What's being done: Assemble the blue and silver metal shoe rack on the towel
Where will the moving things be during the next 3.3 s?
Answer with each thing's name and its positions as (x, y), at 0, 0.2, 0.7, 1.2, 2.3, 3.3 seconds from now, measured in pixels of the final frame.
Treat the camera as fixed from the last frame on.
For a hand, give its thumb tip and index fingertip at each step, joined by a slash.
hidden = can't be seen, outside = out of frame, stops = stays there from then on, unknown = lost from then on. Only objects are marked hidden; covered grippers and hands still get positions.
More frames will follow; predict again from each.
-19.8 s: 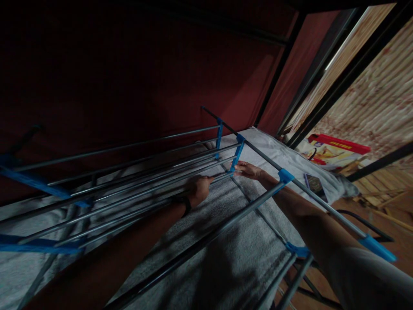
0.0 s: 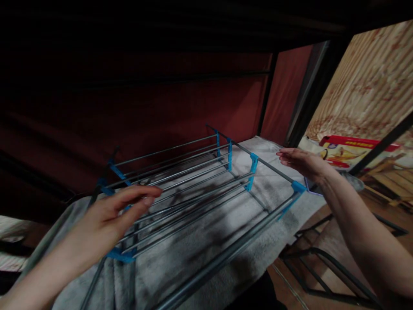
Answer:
blue and silver metal shoe rack: (197, 202) (197, 202) (190, 202) (196, 197) (199, 194) (199, 193)
left hand: (168, 201)/(175, 196) (218, 200)/(224, 193) (244, 198)/(249, 185) (240, 182)/(245, 175) (237, 173)/(245, 165) (238, 173)/(246, 164)
right hand: (286, 156)/(281, 153) (265, 154)/(260, 152) (253, 164)/(253, 156) (251, 160)/(249, 156) stops

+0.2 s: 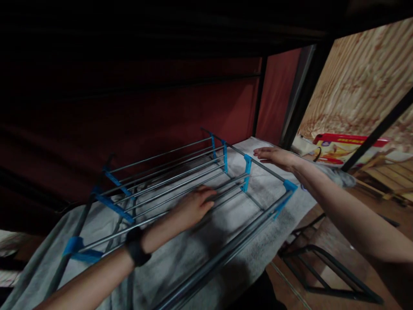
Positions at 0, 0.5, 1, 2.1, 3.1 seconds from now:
left hand: (212, 203)/(218, 196) (238, 200)/(242, 187) (234, 184)/(239, 177) (231, 175)/(238, 167) (231, 175)/(239, 166)
right hand: (256, 156)/(252, 154) (246, 166)/(246, 158) (245, 161)/(242, 158) stops

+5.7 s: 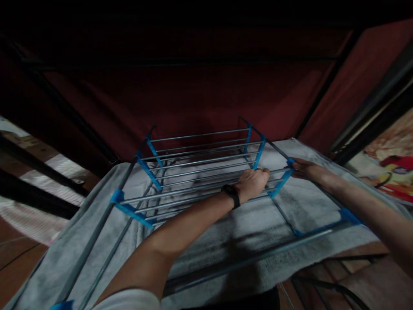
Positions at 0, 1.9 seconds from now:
right hand: (289, 165)/(283, 161) (271, 202)/(270, 197)

